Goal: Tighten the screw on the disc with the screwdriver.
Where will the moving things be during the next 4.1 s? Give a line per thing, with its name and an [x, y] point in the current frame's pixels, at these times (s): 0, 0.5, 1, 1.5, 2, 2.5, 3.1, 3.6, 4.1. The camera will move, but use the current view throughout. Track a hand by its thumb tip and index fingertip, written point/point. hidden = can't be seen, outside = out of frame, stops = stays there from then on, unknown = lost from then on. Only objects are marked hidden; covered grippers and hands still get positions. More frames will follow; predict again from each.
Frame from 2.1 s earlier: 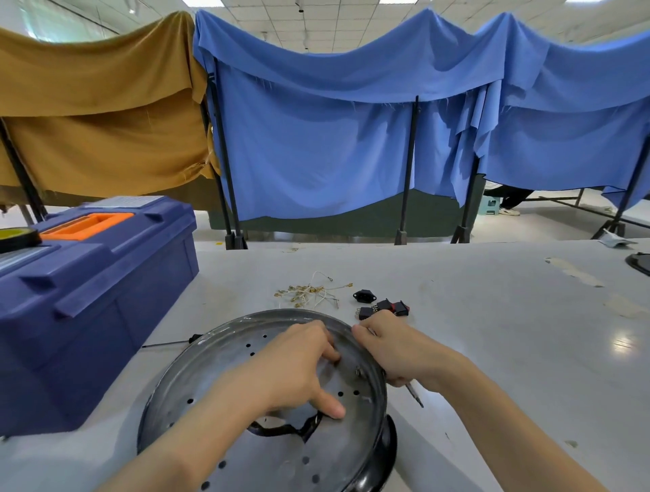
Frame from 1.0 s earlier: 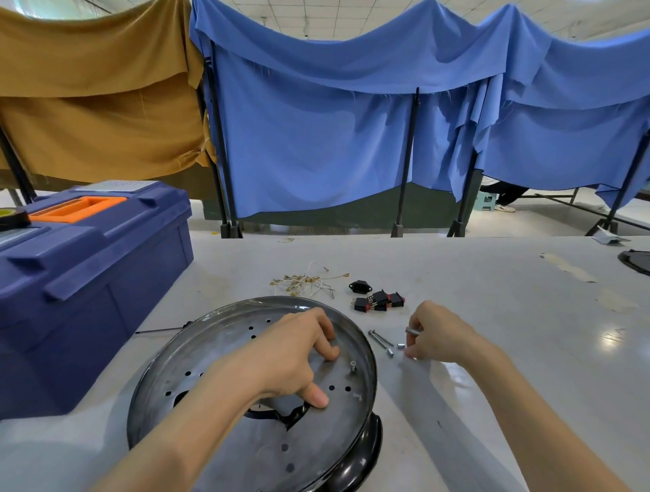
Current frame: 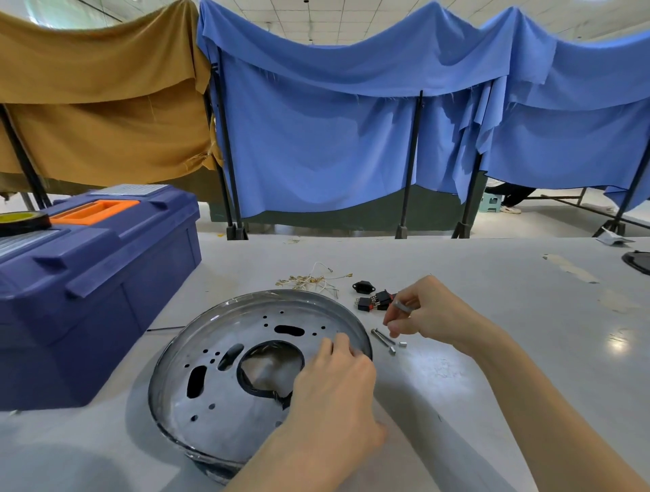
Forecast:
round metal disc with black base: [260, 380] [255, 379] [254, 379] [254, 378] [249, 360] [256, 335] [247, 319] [257, 303] [260, 303]
slim silver screwdriver: [402, 306] [400, 307] [402, 306] [403, 306] [401, 306] [385, 297] [378, 299] [399, 282] [402, 265]
left hand: [386, 412]/[363, 375] [338, 432]/[355, 346] [337, 428]/[352, 354] [337, 428]/[351, 377] [342, 404]/[331, 376] [319, 324]/[313, 296] [295, 284]/[292, 205] [278, 253]/[291, 191] [290, 259]/[307, 195]
right hand: [394, 327]/[391, 328] [394, 328]/[388, 328] [391, 328]/[388, 326] [390, 333]/[392, 329] [391, 329]/[387, 328] [368, 314]/[365, 315] [337, 301]/[339, 299] [349, 269]/[356, 263] [351, 259]/[359, 258]

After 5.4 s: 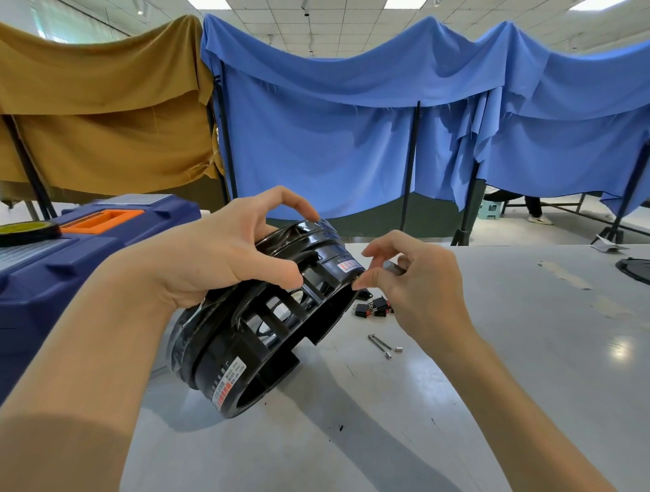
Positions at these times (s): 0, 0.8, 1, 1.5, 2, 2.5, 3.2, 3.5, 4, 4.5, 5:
round metal disc with black base: [266, 317] [273, 325] [276, 332] [263, 385] [265, 397] [270, 408] [269, 411] stops
slim silver screwdriver: [394, 269] [401, 277] [409, 297] [414, 387] [407, 415] [409, 428] [435, 374] [423, 403] [445, 325] [390, 339] [384, 371]
left hand: [312, 285]/[327, 222] [320, 298]/[349, 243] [337, 310]/[362, 250] [360, 411]/[392, 336] [383, 473]/[396, 353] [364, 433]/[374, 375] [353, 444]/[367, 385] [356, 448]/[367, 388] [360, 437]/[368, 389] [369, 443]/[363, 396] [372, 441]/[367, 385]
right hand: [362, 276]/[364, 263] [373, 276]/[375, 253] [402, 297]/[379, 255] [380, 382]/[377, 299] [376, 399]/[367, 345] [374, 415]/[372, 374] [363, 425]/[377, 387] [387, 398]/[381, 393] [404, 317]/[412, 297] [388, 310]/[357, 313] [381, 361]/[377, 351]

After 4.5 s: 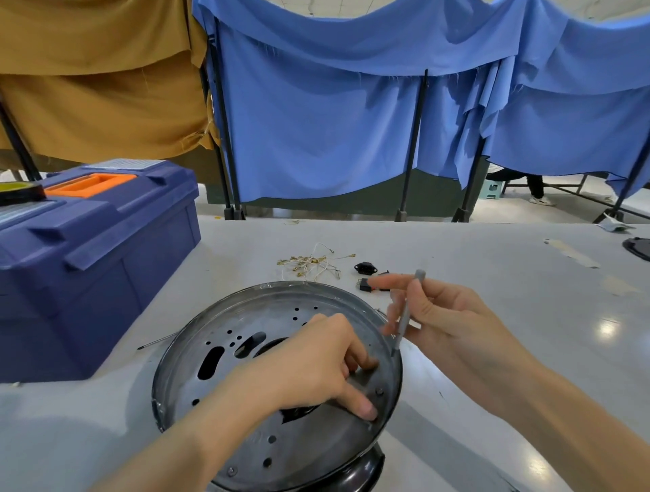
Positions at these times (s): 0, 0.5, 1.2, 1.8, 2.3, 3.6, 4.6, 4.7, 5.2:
slim silver screwdriver: [406, 312] [399, 345] [402, 341] [397, 348] [390, 350] [384, 350] stops
left hand: [379, 416]/[372, 370] [383, 414]/[376, 359] [383, 415]/[377, 360] [381, 418]/[378, 361] [380, 410]/[376, 362] [382, 371]/[387, 372] [382, 368]/[402, 366] [384, 367]/[395, 370] [384, 374]/[399, 367]
right hand: [405, 282]/[370, 284] [396, 335]/[391, 324] [400, 331]/[392, 325] [393, 341]/[386, 335] [369, 351]/[382, 337] [371, 335]/[379, 333] [359, 339]/[365, 323] [370, 331]/[369, 320] [365, 326]/[386, 339]

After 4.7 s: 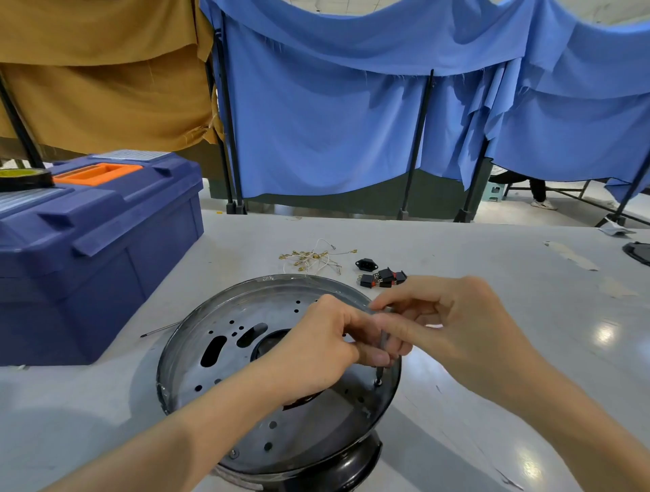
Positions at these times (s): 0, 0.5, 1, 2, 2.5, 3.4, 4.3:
left hand: [383, 358]/[394, 360] [383, 365]/[397, 358] [398, 378]/[385, 355] [379, 364]/[393, 363] [392, 355]/[393, 348] [379, 358]/[397, 360] [397, 371]/[392, 356]
right hand: [371, 321]/[370, 310] [366, 317]/[386, 329] [370, 325]/[382, 327] [373, 328]/[370, 311] [374, 304]/[396, 320] [362, 324]/[398, 334] [364, 320]/[388, 332]

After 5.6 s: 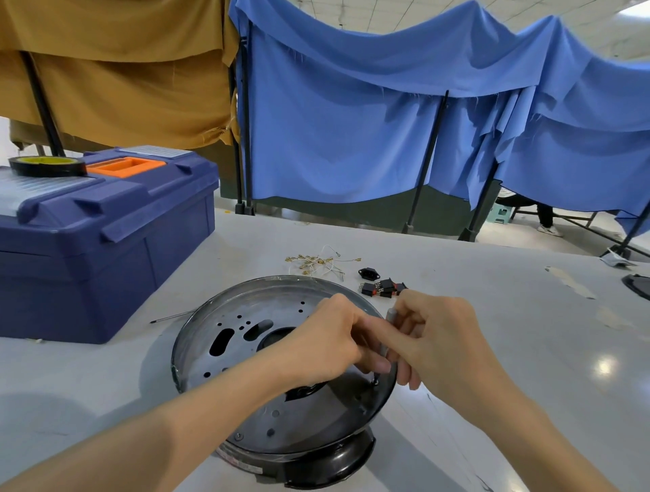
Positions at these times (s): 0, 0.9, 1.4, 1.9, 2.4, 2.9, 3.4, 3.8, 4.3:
slim silver screwdriver: [385, 343] [404, 300] [348, 287] [346, 290] [371, 281] [406, 264] [392, 262] [237, 262] [219, 277]
teal-handled screwdriver: [173, 317] [173, 317] [173, 317] [234, 262] [284, 218] [395, 222] [408, 208] [382, 237] [365, 255]
left hand: [382, 366]/[397, 360] [356, 348]/[376, 342] [239, 264]/[251, 263] [237, 305]/[245, 300] [292, 233]/[295, 217] [392, 250]/[381, 216] [378, 281]/[367, 293] [235, 270]/[219, 277] [215, 292]/[203, 289]
right hand: [364, 315]/[396, 337] [400, 277]/[408, 298] [365, 261]/[362, 281] [363, 264]/[361, 285] [374, 254]/[361, 268] [404, 220]/[378, 239] [439, 214]/[409, 224] [411, 231]/[387, 246] [390, 243]/[368, 258]

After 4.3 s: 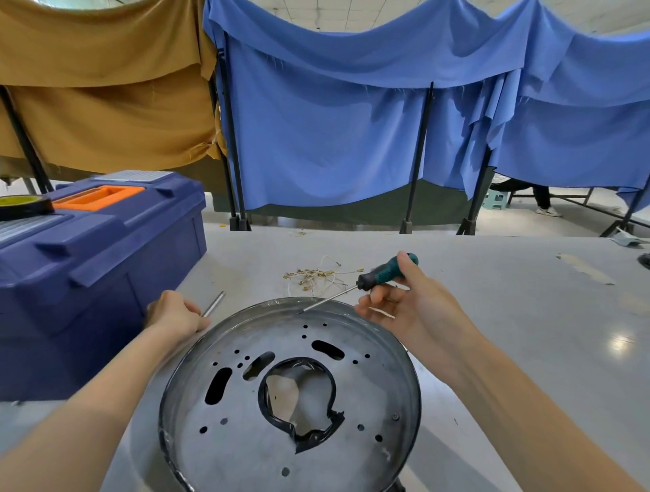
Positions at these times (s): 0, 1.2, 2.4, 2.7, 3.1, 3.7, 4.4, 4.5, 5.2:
round metal disc with black base: [290, 400] [289, 415] [290, 416] [291, 417] stops
slim silver screwdriver: [212, 306] [213, 321] stops
teal-handled screwdriver: [370, 280] [430, 336] [434, 355] [452, 371] [448, 387] [433, 365] [433, 370] [437, 369] [433, 379]
left hand: [209, 322]/[197, 319] [387, 444]/[391, 399] [390, 444]/[391, 399] [387, 445]/[391, 399] [388, 443]/[399, 401] [424, 375]/[425, 377] [438, 377]/[439, 344] [436, 372]/[432, 344] [429, 359]/[433, 350]
right hand: [395, 254]/[372, 272] [405, 291]/[403, 286] [405, 316]/[405, 300] [394, 340]/[423, 313] [348, 318]/[422, 327] [406, 299]/[386, 282] [392, 306]/[414, 301] [382, 301]/[440, 305] [389, 291]/[418, 301]

